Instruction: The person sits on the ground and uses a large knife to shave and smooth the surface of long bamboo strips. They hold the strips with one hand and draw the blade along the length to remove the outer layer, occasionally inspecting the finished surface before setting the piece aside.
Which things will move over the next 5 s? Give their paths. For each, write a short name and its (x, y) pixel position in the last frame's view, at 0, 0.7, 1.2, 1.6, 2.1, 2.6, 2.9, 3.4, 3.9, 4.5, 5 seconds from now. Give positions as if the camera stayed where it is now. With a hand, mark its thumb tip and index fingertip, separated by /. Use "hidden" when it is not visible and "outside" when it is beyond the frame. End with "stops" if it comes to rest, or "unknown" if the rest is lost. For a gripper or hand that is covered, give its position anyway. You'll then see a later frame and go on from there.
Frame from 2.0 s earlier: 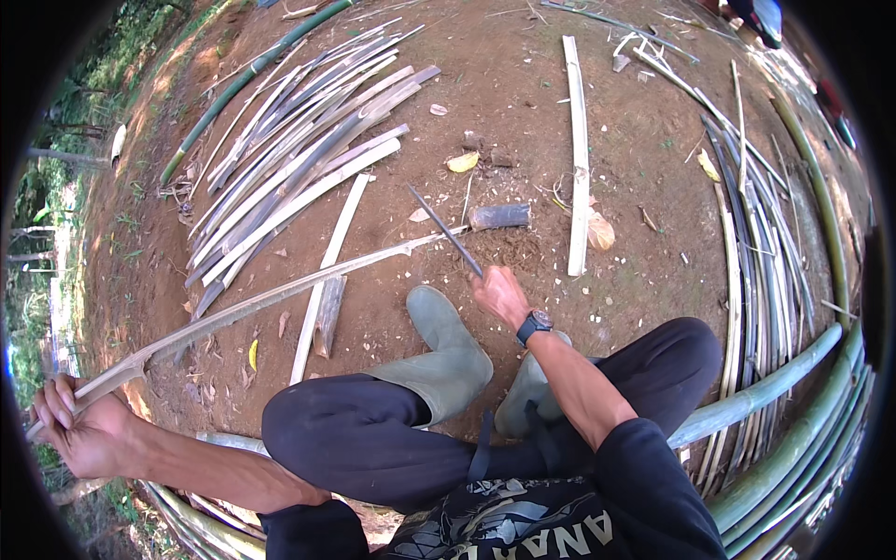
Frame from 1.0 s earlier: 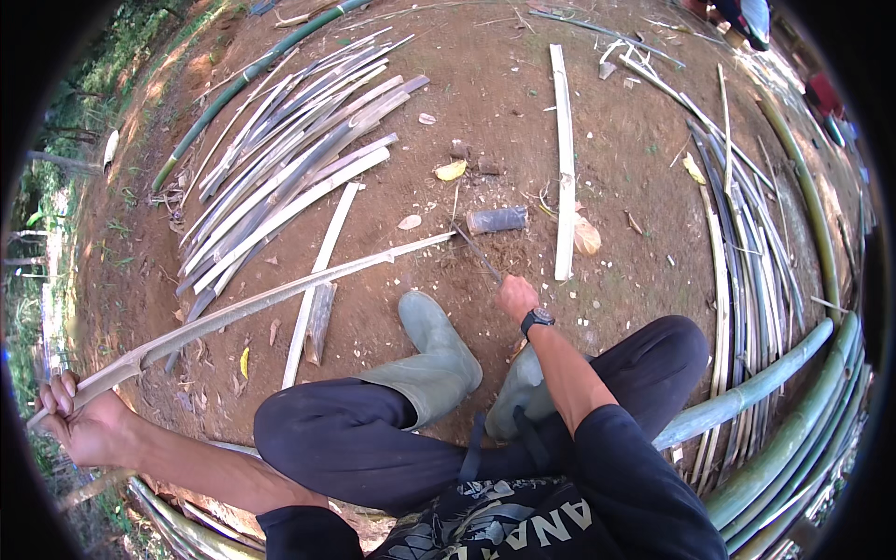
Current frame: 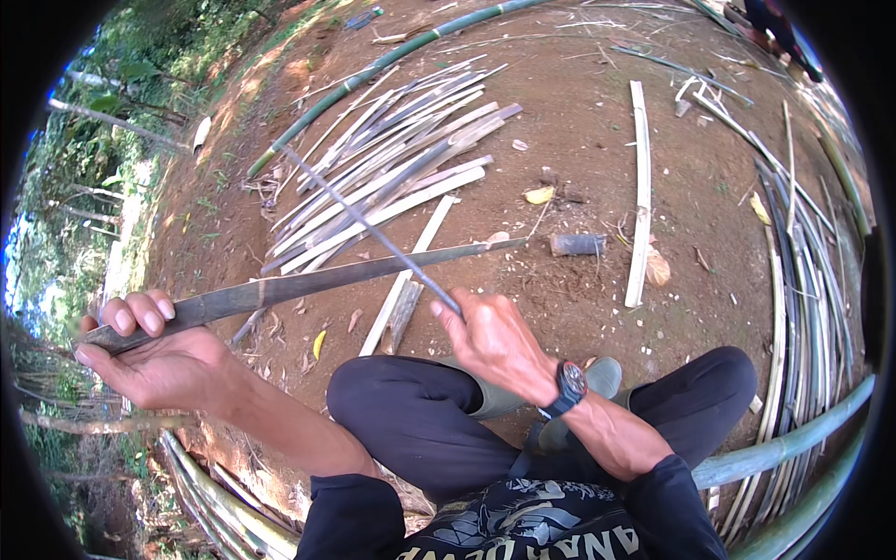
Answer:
long split bamboo strip: (301, 284) (305, 289) (323, 289) (333, 284) (334, 278) (342, 278) (346, 280) (332, 287) (334, 300) (342, 304) (347, 302)
large machete knife: (385, 242) (421, 248) (419, 259) (453, 253) (499, 246) (501, 249) (511, 246) (543, 249) (427, 286) (401, 292) (454, 276)
left hand: (80, 356)/(101, 313) (92, 392)/(112, 343) (94, 370)/(120, 341) (95, 362)/(120, 337) (95, 350)/(121, 327) (97, 341)/(123, 329) (97, 341)/(124, 332) (102, 367)/(124, 344) (98, 405)/(109, 329) (87, 410)/(111, 321) (85, 411)/(119, 327)
right hand: (447, 310)/(461, 316) (461, 322)/(470, 323) (481, 309)/(489, 317) (494, 299)/(501, 307) (515, 292)/(522, 298) (525, 288)/(533, 297) (536, 290)/(542, 297) (556, 276)/(563, 281) (482, 323)/(492, 319) (489, 314)/(492, 310) (513, 311)/(515, 306)

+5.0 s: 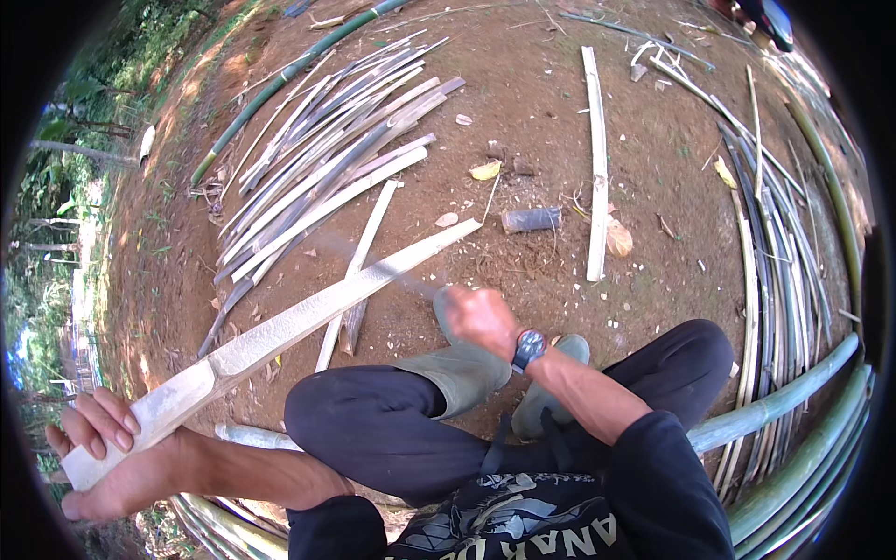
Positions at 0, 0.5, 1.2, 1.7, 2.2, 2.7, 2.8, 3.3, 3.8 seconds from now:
large machete knife: (392, 276) (474, 250) (394, 263) (441, 245) (419, 246) (411, 246) (462, 237) (489, 236) (433, 244)
right hand: (459, 305)/(461, 299) (496, 288)/(498, 287) (452, 306)/(453, 303) (475, 281)/(482, 287) (467, 285)/(476, 290) (467, 277)/(472, 276) (493, 269)/(497, 270) (515, 265)/(519, 266) (466, 278)/(473, 283)

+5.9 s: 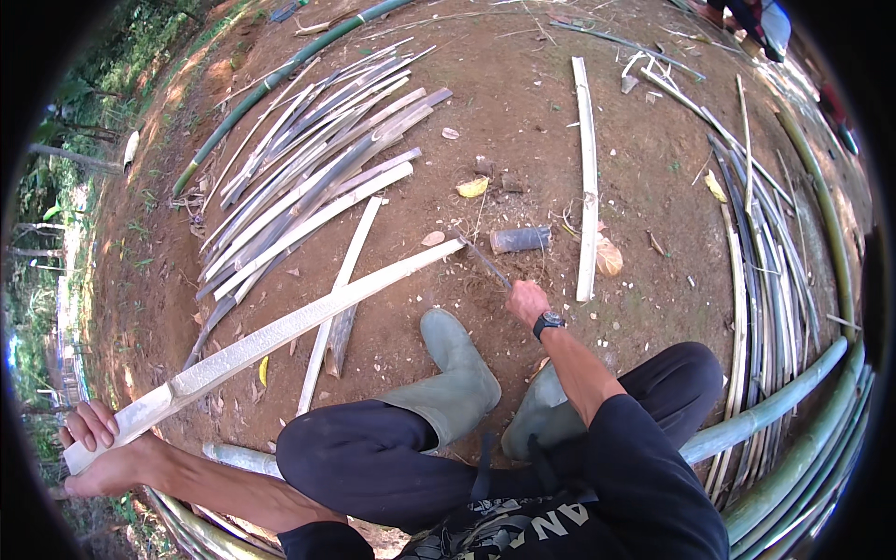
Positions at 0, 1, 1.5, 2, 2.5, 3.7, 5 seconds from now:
long split bamboo strip: (262, 342) (192, 432) (260, 433) (277, 448) (273, 437) (260, 430) (288, 449)
large machete knife: (487, 263) (429, 238) (295, 388) (304, 394) (369, 324) (426, 268) (322, 337)
right hand: (514, 296)/(518, 299) (489, 300)/(505, 304) (412, 433)/(414, 416) (424, 424)/(428, 412) (440, 380)/(450, 378) (471, 323)/(480, 326) (416, 379)/(425, 376)

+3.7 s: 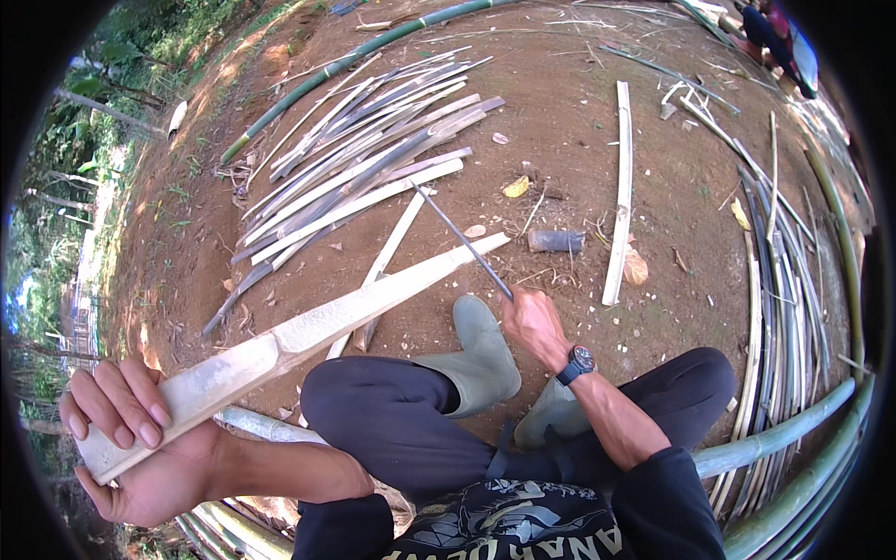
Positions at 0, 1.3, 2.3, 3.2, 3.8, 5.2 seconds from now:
long split bamboo strip: (315, 328) (339, 348) (328, 344) (540, 244) (708, 183) (342, 224)
large machete knife: (469, 246) (370, 284) (433, 251) (559, 216) (744, 195) (559, 261)
left hand: (84, 474)/(85, 424) outside/(124, 504) outside/(109, 479) unknown
right hand: (504, 301)/(511, 306) (453, 334)/(460, 334) (487, 299)/(494, 304) (525, 231)/(529, 218) (708, 191)/(700, 211) (543, 255)/(540, 255)

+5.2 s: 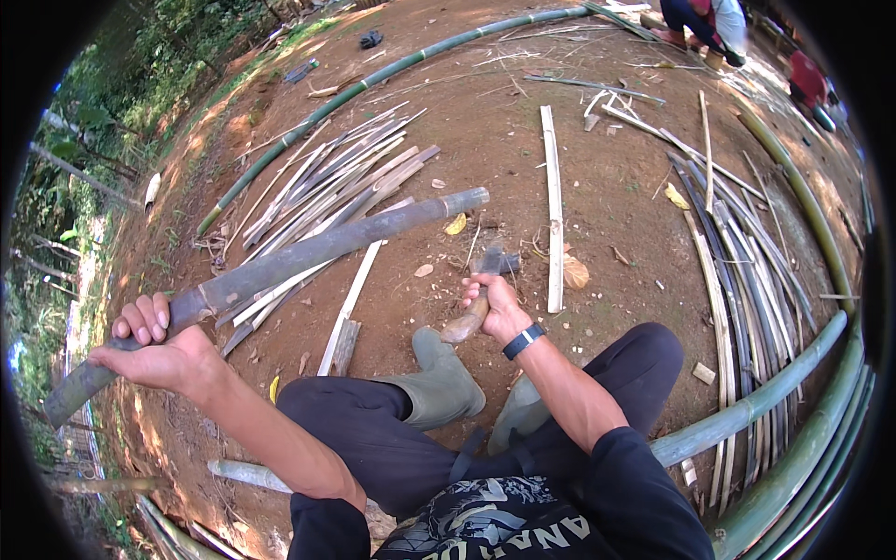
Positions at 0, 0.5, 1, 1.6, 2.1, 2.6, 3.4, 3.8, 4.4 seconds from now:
long split bamboo strip: (287, 262) (261, 295) (255, 307) (253, 317) (268, 336) (273, 335) (273, 337) (278, 335) (273, 329)
large machete knife: (486, 277) (512, 246) (452, 237) (355, 281) (368, 299) (372, 304) (438, 287) (465, 287) (476, 285)
left hand: (89, 365)/(125, 335) (147, 317)/(186, 285) (124, 346)/(135, 296) (110, 362)/(140, 328) (117, 401)/(148, 369) (114, 395)/(144, 369) (119, 387)/(143, 367) (121, 383)/(147, 366) (122, 390)/(140, 348)
right hand: (471, 275)/(469, 276) (500, 247)/(493, 248) (454, 272)/(455, 283) (407, 319)/(416, 319) (412, 332)/(423, 335) (420, 329)/(431, 332) (453, 319)/(463, 323) (479, 313)/(489, 318) (495, 307)/(506, 311)

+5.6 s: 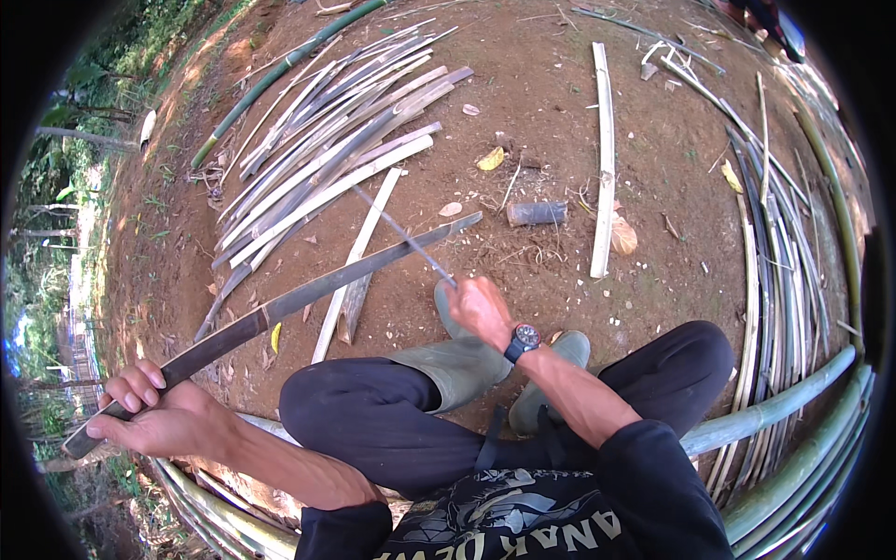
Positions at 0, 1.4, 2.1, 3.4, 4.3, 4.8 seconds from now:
long split bamboo strip: (276, 309) (281, 303) (246, 353) (280, 341) (253, 355) (268, 352)
large machete knife: (412, 242) (470, 233) (444, 212) (435, 244) (503, 250) (478, 241)
left hand: (88, 431)/(112, 394) (93, 410)/(114, 382) (86, 507)/(82, 404) (68, 458)/(94, 474) (67, 466)/(92, 457) (82, 469)/(111, 477)
right hand: (455, 287)/(465, 294) (501, 271)/(508, 274) (488, 258)/(503, 266) (471, 285)/(479, 288) (523, 276)/(530, 280) (498, 279)/(507, 284)

